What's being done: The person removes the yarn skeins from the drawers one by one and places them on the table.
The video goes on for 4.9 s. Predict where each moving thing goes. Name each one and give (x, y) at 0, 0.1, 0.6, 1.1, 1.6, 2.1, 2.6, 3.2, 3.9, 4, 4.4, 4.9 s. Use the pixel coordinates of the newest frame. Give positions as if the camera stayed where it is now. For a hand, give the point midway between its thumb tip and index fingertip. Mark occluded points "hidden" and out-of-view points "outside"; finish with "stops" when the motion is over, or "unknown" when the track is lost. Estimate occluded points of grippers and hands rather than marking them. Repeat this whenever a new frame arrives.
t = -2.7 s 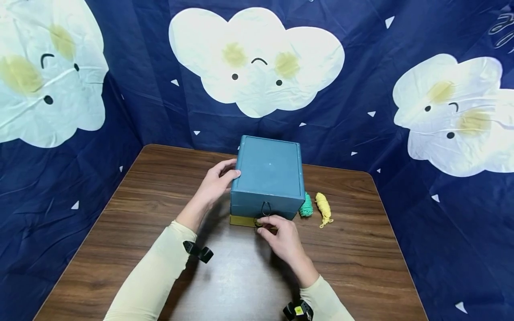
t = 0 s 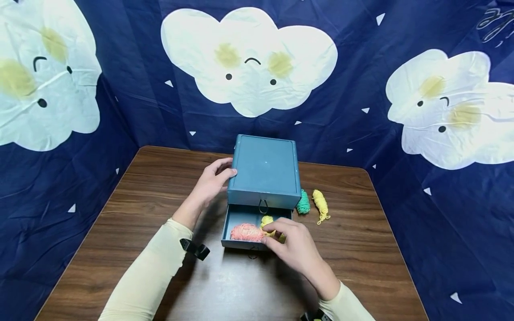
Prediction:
light pink yarn skein: (247, 233) (247, 233) (247, 233) (246, 231) (247, 232) (255, 232) (269, 231) (296, 222) (323, 211) (324, 210) (330, 208) (336, 205)
right hand: (256, 237) (255, 234) (248, 230) (246, 234) (249, 231) (256, 230) (275, 229) (303, 222) (330, 213) (332, 212) (337, 209) (340, 207)

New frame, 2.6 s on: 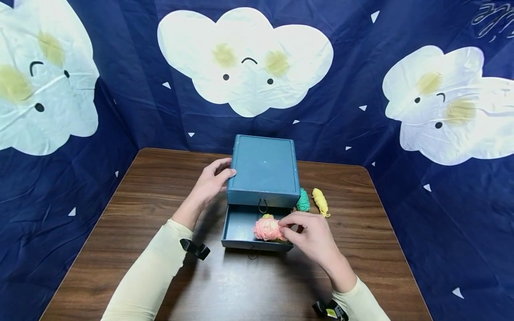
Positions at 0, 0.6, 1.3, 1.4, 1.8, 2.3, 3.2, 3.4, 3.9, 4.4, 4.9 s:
light pink yarn skein: (268, 229) (294, 219) (321, 209) (322, 208) (329, 206) (335, 202) stops
right hand: (274, 229) (302, 220) (330, 211) (332, 210) (337, 208) (340, 205) (341, 207) (340, 208) (343, 209) (331, 204) (310, 207)

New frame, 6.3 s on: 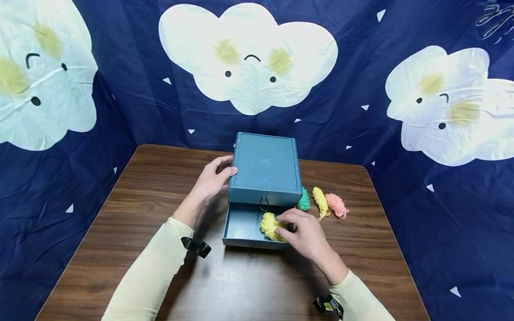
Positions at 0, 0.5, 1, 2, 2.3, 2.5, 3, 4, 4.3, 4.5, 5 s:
fluffy yellow yarn skein: (272, 226) (271, 226) (269, 228) (272, 224) (275, 222) (280, 220) (287, 218) (307, 219) (306, 221) stops
right hand: (268, 226) (263, 229) (262, 230) (266, 225) (270, 222) (274, 220) (284, 217) (304, 218) (301, 220) (298, 221) (295, 222)

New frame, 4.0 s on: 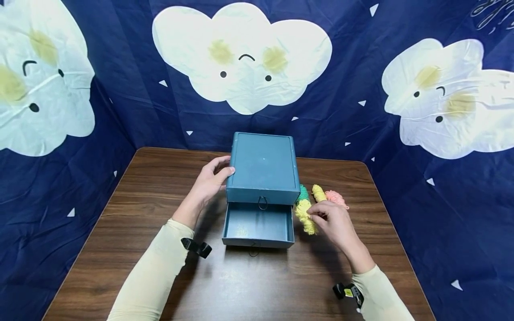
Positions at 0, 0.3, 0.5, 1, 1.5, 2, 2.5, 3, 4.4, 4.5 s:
right hand: (303, 215) (300, 218) (298, 219) (295, 220) (296, 218) (298, 217) (292, 221) (276, 232) (250, 260) (249, 260)

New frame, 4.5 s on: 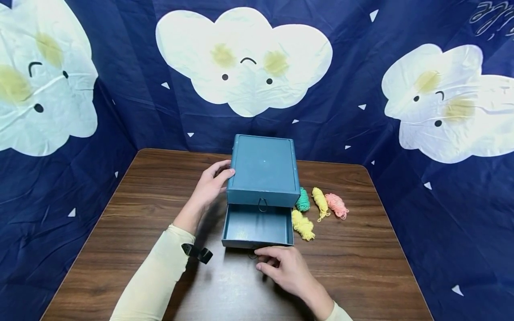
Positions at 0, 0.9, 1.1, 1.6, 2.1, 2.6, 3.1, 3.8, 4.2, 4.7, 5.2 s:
blue plastic drawer with loop handle: (258, 229) (258, 227) (258, 225) (259, 219) (259, 212) stops
right hand: (249, 262) (245, 258) (247, 253) (247, 238) (248, 226) (249, 223) (249, 222) (247, 222) (248, 220) (256, 225) (249, 227)

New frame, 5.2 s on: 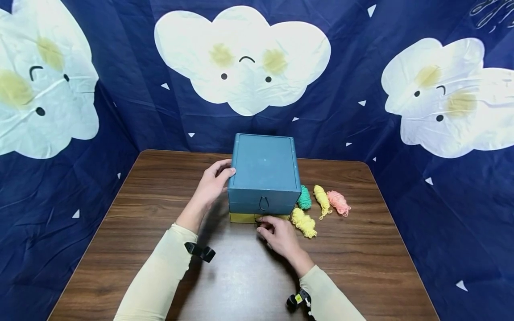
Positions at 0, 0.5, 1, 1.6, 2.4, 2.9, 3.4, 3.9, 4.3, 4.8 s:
yellow plastic drawer with loop handle: (257, 218) (258, 218) (258, 222) (258, 228) (259, 234) stops
right hand: (250, 226) (252, 227) (251, 234) (251, 247) (251, 262) (250, 262) (258, 248) (260, 238) stops

